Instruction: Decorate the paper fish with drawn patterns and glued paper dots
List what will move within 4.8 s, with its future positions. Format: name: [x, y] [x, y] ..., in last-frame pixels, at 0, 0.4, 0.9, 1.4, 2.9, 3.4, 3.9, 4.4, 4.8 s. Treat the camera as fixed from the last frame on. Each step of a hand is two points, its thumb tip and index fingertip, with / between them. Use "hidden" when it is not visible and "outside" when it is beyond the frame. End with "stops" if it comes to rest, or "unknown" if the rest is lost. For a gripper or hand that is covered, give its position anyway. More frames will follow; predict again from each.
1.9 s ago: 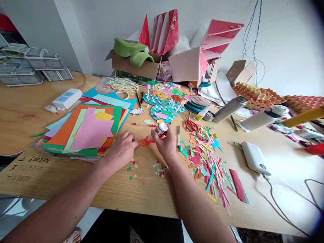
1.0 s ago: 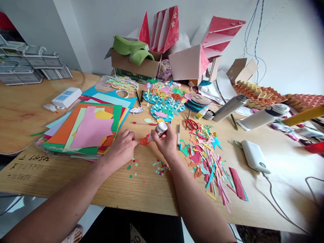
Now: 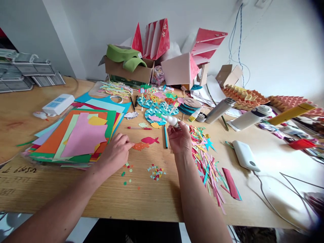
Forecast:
small white glue bottle: [174, 122] [182, 120] [183, 131] [182, 132] stops
thin wooden stick: hidden hidden hidden hidden hidden hidden [187, 102] [214, 102] [246, 174]
right hand: [179, 120]/[179, 123] [188, 120]/[189, 121] [182, 132]/[184, 129] [180, 132]/[183, 130] [195, 114]/[192, 115] unknown

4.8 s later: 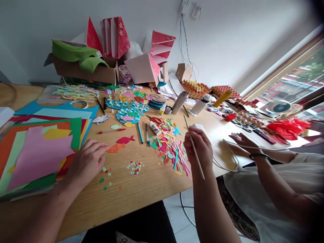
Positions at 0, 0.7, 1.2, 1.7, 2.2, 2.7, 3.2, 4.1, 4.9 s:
thin wooden stick: [194, 146] [170, 176] [154, 167] [153, 165] [156, 168] [169, 148] [134, 126] [147, 127] [145, 130]
left hand: [102, 152]/[113, 148] [99, 150]/[112, 143] [99, 149]/[111, 141] [101, 149]/[111, 141] [101, 149]/[112, 142] [100, 153]/[112, 147] [101, 156]/[110, 157] [102, 160]/[110, 159] [101, 150]/[116, 139]
right hand: [190, 132]/[190, 129] [168, 163]/[165, 159] [153, 167]/[149, 166] [154, 165]/[148, 165] [153, 160]/[148, 160] [159, 149]/[156, 147] [130, 132]/[133, 138] [139, 128]/[140, 135] [137, 133]/[139, 141]

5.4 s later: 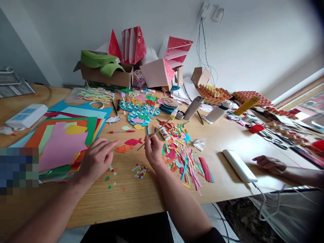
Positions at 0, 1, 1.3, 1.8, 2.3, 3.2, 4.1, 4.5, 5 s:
thin wooden stick: [156, 132] [160, 131] [160, 131] [160, 131] [159, 132] [139, 148] [136, 152] [135, 153] [149, 149]
left hand: [108, 148]/[122, 140] [107, 148]/[118, 142] [108, 149]/[119, 144] [107, 149]/[121, 142] [108, 150]/[121, 145] [106, 155]/[120, 145] [116, 167]/[123, 153] [115, 165]/[120, 155] [114, 165]/[119, 155]
right hand: [146, 136]/[147, 144] [150, 134]/[148, 141] [149, 134]/[148, 141] [148, 135]/[147, 140] [147, 135]/[146, 141] [137, 142]/[135, 145] [133, 147]/[132, 150] [133, 148]/[131, 151] [139, 138]/[133, 137]

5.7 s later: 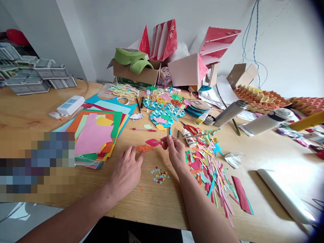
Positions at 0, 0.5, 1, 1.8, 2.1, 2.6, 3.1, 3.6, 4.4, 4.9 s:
thin wooden stick: [185, 137] [184, 137] [186, 137] [162, 125] [157, 130] [156, 130] [165, 128] [159, 131] [183, 155] [180, 157]
right hand: [168, 134]/[161, 143] [169, 134]/[162, 142] [165, 136]/[162, 140] [148, 133]/[148, 139] [148, 138]/[148, 143] [147, 138]/[148, 144] [153, 135]/[153, 141] [149, 138]/[149, 143] [167, 157]/[166, 168] [167, 160]/[167, 170]

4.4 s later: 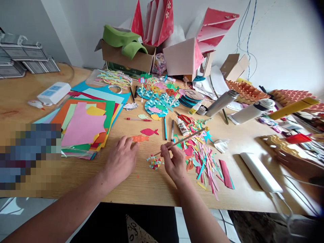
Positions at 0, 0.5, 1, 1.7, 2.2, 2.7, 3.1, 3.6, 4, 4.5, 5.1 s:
thin wooden stick: [178, 142] [175, 144] [173, 144] [172, 144] [173, 144] [173, 143] [175, 144] [172, 143] [173, 143] [153, 116] [148, 119]
right hand: [163, 145]/[162, 154] [162, 148]/[162, 157] [160, 148]/[160, 156] [160, 148]/[160, 156] [161, 148]/[162, 157] [161, 147]/[162, 156] [163, 147]/[163, 156] [160, 147]/[160, 156] [162, 146]/[162, 155] [142, 123]/[143, 131] [138, 125]/[140, 133]

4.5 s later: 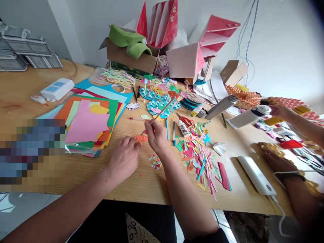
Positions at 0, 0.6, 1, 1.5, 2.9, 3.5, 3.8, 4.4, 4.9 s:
thin wooden stick: [157, 116] [152, 119] stops

